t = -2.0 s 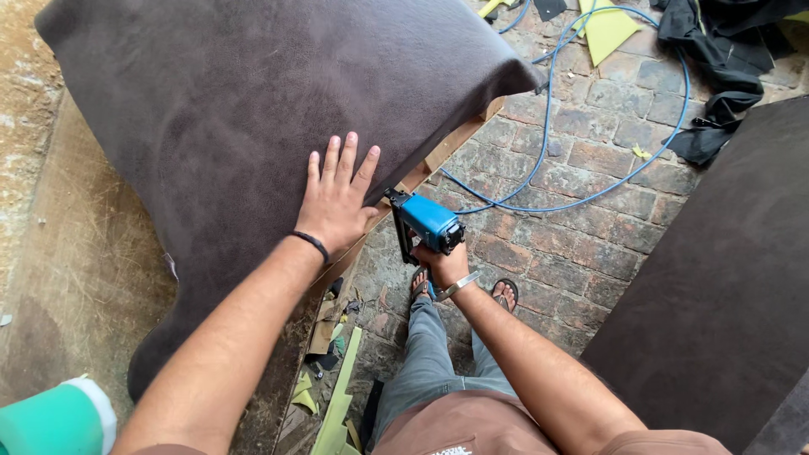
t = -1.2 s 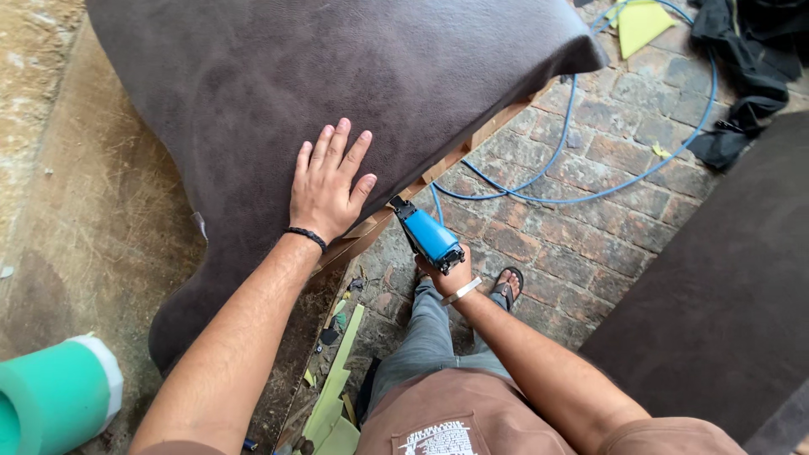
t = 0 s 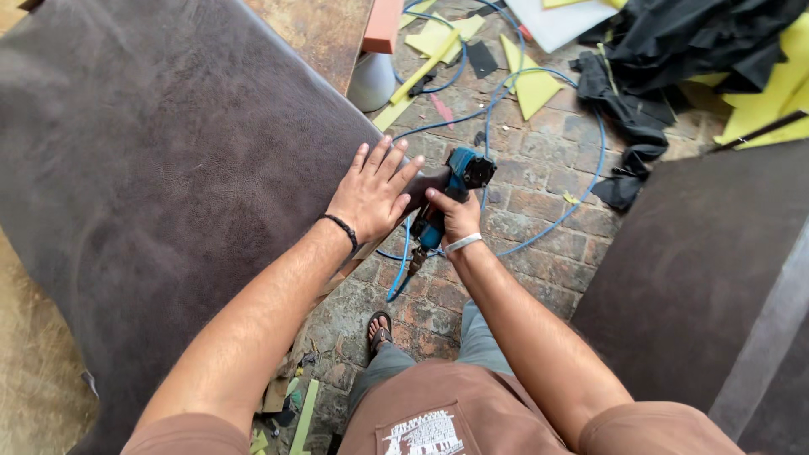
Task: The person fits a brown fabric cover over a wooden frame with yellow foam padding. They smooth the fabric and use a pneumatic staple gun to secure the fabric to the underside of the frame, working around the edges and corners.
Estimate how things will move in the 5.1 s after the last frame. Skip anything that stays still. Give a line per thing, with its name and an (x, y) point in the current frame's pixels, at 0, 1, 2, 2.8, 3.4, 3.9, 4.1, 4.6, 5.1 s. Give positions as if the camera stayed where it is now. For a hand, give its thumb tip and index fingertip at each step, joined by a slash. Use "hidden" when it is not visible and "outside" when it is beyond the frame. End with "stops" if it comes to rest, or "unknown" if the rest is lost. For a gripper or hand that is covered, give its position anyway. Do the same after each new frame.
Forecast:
blue pneumatic staple gun: (453, 192) (416, 250) (440, 246) (403, 226) (406, 221) (417, 185) (402, 186) (340, 48) (326, 17)
left hand: (407, 200)/(419, 159) (380, 198)/(368, 191) (361, 238)/(339, 210) (304, 239)/(283, 204) (287, 233)/(277, 206) (336, 247)/(265, 243) (307, 223)/(235, 228) (295, 230)/(247, 237) (339, 246)/(301, 282)
right hand: (429, 193)/(444, 185) (411, 272)/(404, 257) (435, 244)/(429, 253) (397, 234)/(390, 248) (396, 224)/(393, 238) (426, 210)/(452, 192) (423, 205)/(429, 185) (369, 72)/(330, 67) (356, 197)/(353, 202)

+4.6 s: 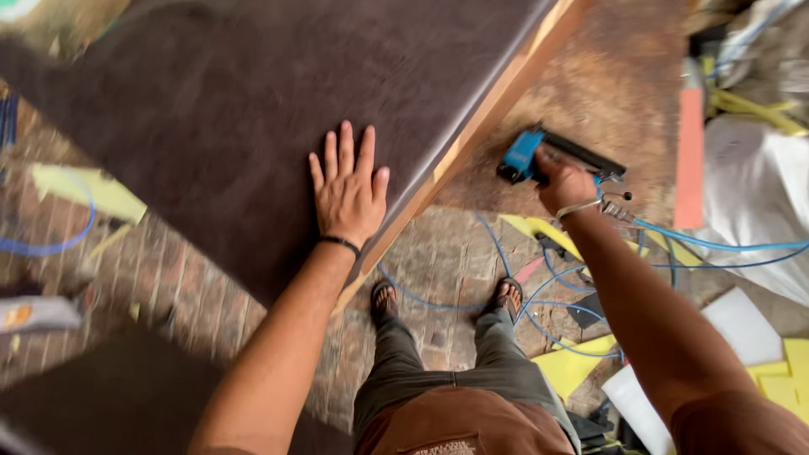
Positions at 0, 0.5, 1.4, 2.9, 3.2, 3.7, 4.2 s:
blue pneumatic staple gun: (550, 159) (572, 143) (548, 124) (487, 207) (464, 232) (467, 270) (433, 229)
left hand: (381, 172)/(362, 132) (378, 213)/(337, 190) (406, 199)/(428, 152) (418, 208)/(427, 150) (416, 192)/(423, 149) (393, 165)/(421, 139) (319, 173)/(323, 143)
right hand: (537, 187)/(532, 152) (425, 211)/(420, 210) (526, 171)/(551, 119) (488, 190)/(494, 209) (461, 217)/(455, 230) (452, 249)/(446, 273) (433, 203)/(417, 231)

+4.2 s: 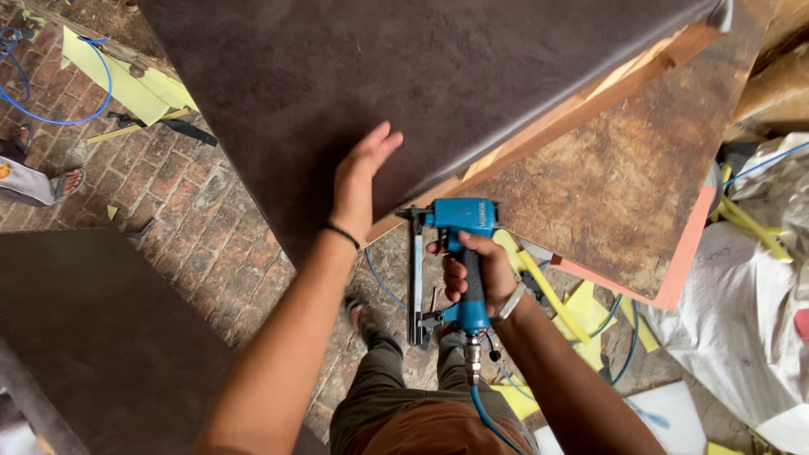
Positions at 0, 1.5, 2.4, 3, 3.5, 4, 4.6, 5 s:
blue pneumatic staple gun: (455, 250) outside outside (288, 7) outside outside outside outside
left hand: (375, 150)/(390, 126) outside outside outside outside outside outside outside
right hand: (462, 229)/(432, 246) outside outside outside/(282, 6) outside outside/(242, 5) outside (250, 6)/(244, 16)

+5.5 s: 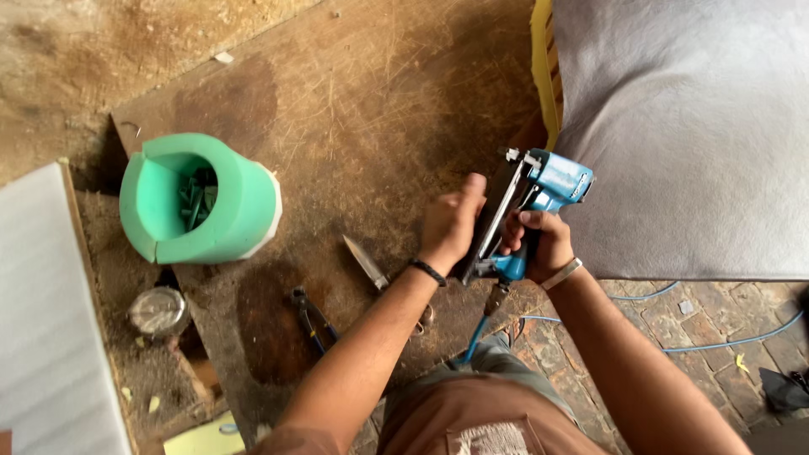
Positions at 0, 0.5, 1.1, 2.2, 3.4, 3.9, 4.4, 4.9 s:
blue pneumatic staple gun: (531, 206) (530, 228) outside outside outside outside outside outside
strip of staples: hidden (333, 239) (342, 149) stops
left hand: (472, 184)/(487, 216) (330, 198)/(299, 178) (716, 178)/(695, 125) outside outside outside outside outside
right hand: (527, 221)/(521, 238) (525, 231)/(524, 243) outside outside outside outside outside outside

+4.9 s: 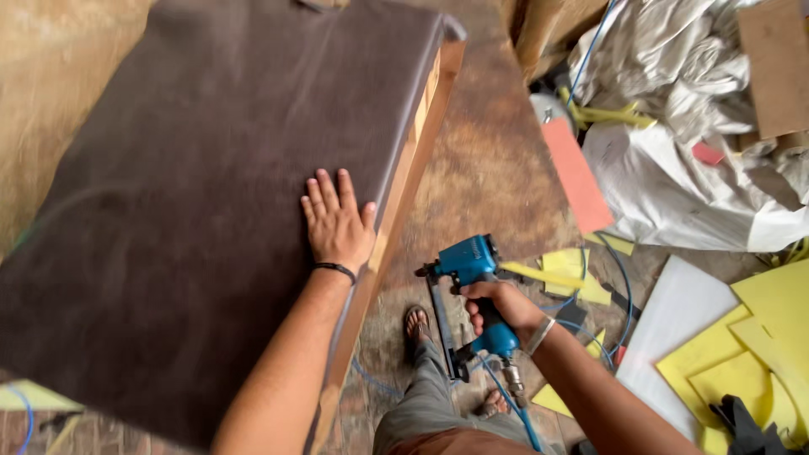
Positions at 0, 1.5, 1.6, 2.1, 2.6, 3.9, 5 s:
blue pneumatic staple gun: (468, 291) outside (505, 13) (482, 89) (483, 84) outside (514, 53)
left hand: (372, 198)/(338, 165) (391, 99)/(391, 74) (389, 100)/(391, 76) (383, 101)/(391, 79) (383, 102)/(390, 78) stops
right hand: (468, 285)/(468, 297) (454, 137)/(442, 145) (452, 146)/(440, 152) (442, 188)/(436, 198) (438, 194)/(443, 201) (483, 109)/(462, 96) (512, 147)/(494, 111)

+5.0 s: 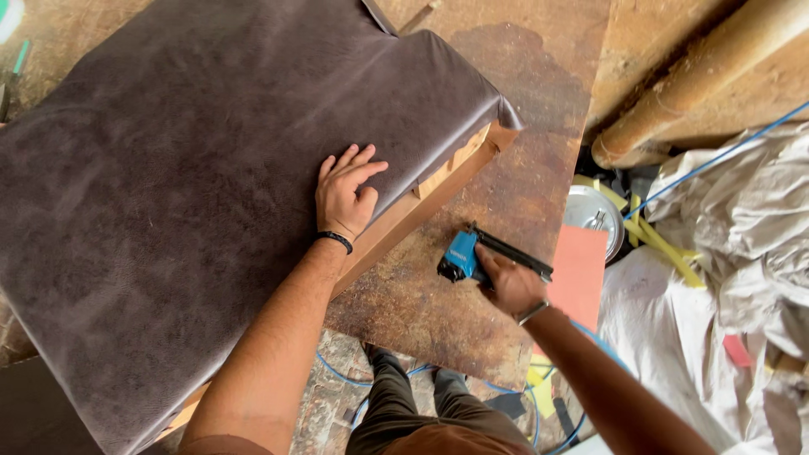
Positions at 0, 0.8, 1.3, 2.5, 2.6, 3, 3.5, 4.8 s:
blue pneumatic staple gun: (484, 259) (439, 287) (437, 285) (465, 235) stops
wooden frame with brown fabric cover: (227, 183) (227, 183) (227, 183) (227, 183) (227, 183) (227, 183) (284, 179) (388, 56)
left hand: (365, 186)/(382, 165) (367, 190)/(379, 171) (368, 246)/(383, 230) (203, 313)/(167, 299) (195, 319)/(154, 311) (185, 336)/(137, 353) (158, 370)/(156, 380) (235, 200)/(254, 194)
right hand: (480, 287)/(480, 244) (476, 296)/(471, 262) (459, 285)/(475, 264) (467, 184)/(451, 200) (453, 190)/(428, 203) (413, 191)/(394, 191) (409, 166)/(400, 161) (389, 37)/outside

